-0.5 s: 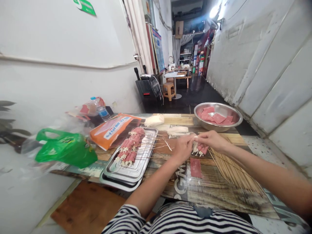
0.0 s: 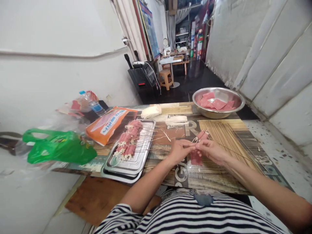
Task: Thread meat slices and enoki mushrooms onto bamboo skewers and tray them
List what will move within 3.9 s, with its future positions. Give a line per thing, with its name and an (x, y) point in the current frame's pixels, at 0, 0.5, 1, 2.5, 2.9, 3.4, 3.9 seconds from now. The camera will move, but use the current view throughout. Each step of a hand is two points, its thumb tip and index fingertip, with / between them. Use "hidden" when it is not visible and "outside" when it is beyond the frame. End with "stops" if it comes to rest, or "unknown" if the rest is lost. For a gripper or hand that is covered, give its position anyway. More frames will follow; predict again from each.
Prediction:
pink meat slice: (196, 158) (197, 152) (196, 153) (198, 152) (196, 151) (197, 150) (197, 149)
small bunch of enoki mushrooms: (196, 145) (197, 157) (197, 159) hidden hidden hidden hidden
left hand: (197, 148)/(198, 146) (197, 162)/(199, 161) (195, 164)/(198, 161) (197, 161)/(199, 157) (195, 159)/(196, 158) (196, 158)/(200, 159) (197, 156)/(198, 157)
right hand: (196, 147)/(197, 149) (201, 162)/(194, 161) (201, 165)/(197, 163) (199, 161)/(193, 156) (195, 157)/(191, 154) stops

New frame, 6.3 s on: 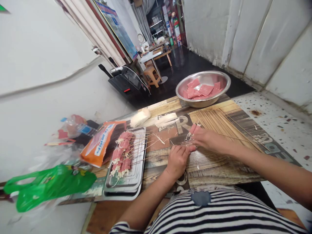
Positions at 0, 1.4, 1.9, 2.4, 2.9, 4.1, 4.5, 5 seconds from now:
pink meat slice: (191, 148) (191, 146) (191, 146) (191, 146) (190, 147) (186, 139) (183, 138) (183, 137)
bamboo skewer with meat and enoki rolls: (195, 130) (204, 160) (202, 159) (200, 157) (195, 151) (189, 140) stops
single bamboo skewer: hidden hidden hidden hidden hidden hidden (233, 123) (210, 154)
left hand: (190, 152)/(191, 149) (190, 149)/(192, 147) (191, 149)/(193, 147) (191, 148)/(193, 147) (189, 148)/(191, 152) (194, 144)/(183, 136) (191, 144)/(186, 136) (189, 145)/(186, 138)
right hand: (196, 136)/(197, 138) (221, 168)/(218, 172) (217, 166)/(217, 170) (216, 163)/(214, 168) (206, 155)/(205, 159) (240, 123)/(243, 126) (245, 121)/(248, 124) (228, 165)/(219, 161)

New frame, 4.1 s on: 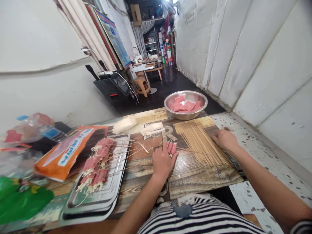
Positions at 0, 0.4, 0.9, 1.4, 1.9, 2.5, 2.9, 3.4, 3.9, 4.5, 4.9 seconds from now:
single bamboo skewer: hidden (209, 135) (190, 162) (190, 163) (190, 162) (190, 162) (189, 161) (186, 159) (184, 158) (181, 156) (179, 154)
left hand: (176, 153)/(168, 144) (174, 152)/(170, 144) (172, 153)/(170, 146) (172, 154)/(171, 149) stops
right hand: (214, 136)/(216, 138) (217, 134)/(219, 137) (204, 172)/(197, 169) (204, 173)/(198, 169) (203, 172)/(197, 169) (204, 172)/(198, 168) (201, 170)/(196, 167) (197, 164)/(193, 165) (192, 161)/(189, 163) (189, 159)/(186, 161) (184, 155)/(182, 158)

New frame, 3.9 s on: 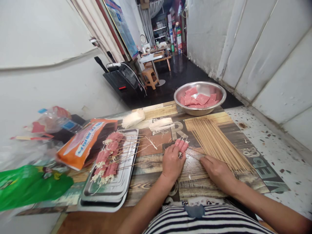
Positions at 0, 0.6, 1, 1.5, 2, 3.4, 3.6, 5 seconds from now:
pink meat slice: (177, 144) (177, 144) (177, 143) (168, 142) (155, 139) hidden hidden hidden
bamboo skewer with meat and enoki rolls: (182, 146) (182, 146) (182, 146) (185, 144) (155, 145) (95, 181) stops
single bamboo skewer: (195, 158) (192, 155) (190, 154) (197, 152) (174, 151) hidden hidden hidden
right hand: (205, 163)/(201, 164) (201, 159)/(197, 161) (196, 155)/(192, 158) (201, 156)/(202, 157) (172, 161)/(177, 158) (215, 100)/(215, 103) (205, 99)/(205, 100) (193, 103)/(199, 104)

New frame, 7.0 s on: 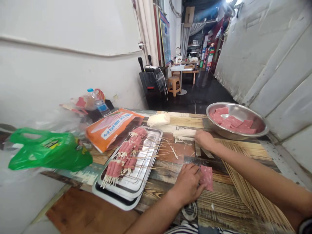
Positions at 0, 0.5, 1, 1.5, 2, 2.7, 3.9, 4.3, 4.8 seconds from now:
small bunch of enoki mushrooms: (186, 138) (195, 152) (212, 161) (215, 161) (211, 171) (208, 175) (207, 181) hidden hidden
left hand: (206, 186)/(204, 178) (198, 163)/(201, 154) (212, 167)/(209, 168) (215, 162)/(217, 163) (211, 171)/(213, 171) (211, 179)/(209, 173) (207, 184)/(208, 184) (204, 181)/(208, 179) (204, 178)/(207, 180)
right hand: (195, 139)/(196, 140) (208, 151)/(210, 153) (218, 165)/(219, 168) (212, 165)/(215, 168) (213, 171)/(214, 173) (211, 179)/(210, 182) (210, 186)/(204, 183) (209, 181)/(206, 181) (216, 193)/(204, 181)

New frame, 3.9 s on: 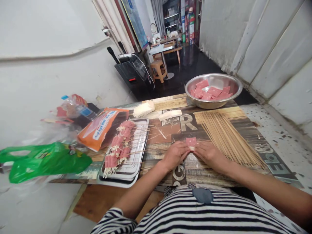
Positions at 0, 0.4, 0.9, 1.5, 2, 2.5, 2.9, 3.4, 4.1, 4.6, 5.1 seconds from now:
left hand: (192, 151)/(194, 151) (190, 149)/(194, 148) (190, 148)/(194, 149) (193, 152)/(192, 149) (193, 150)/(191, 149) (193, 148)/(192, 151) (194, 148)/(195, 147) (192, 149)/(191, 147) (191, 148)/(191, 146) (191, 142)/(190, 147) (192, 140)/(188, 145)
right hand: (194, 152)/(191, 151) (192, 148)/(192, 150) (198, 156)/(189, 150) (193, 150)/(189, 149) (191, 148)/(191, 150) (192, 148)/(192, 148) (191, 147)/(190, 148) (192, 146)/(194, 147) (190, 144)/(192, 147) (190, 143)/(192, 145) (191, 141)/(193, 143)

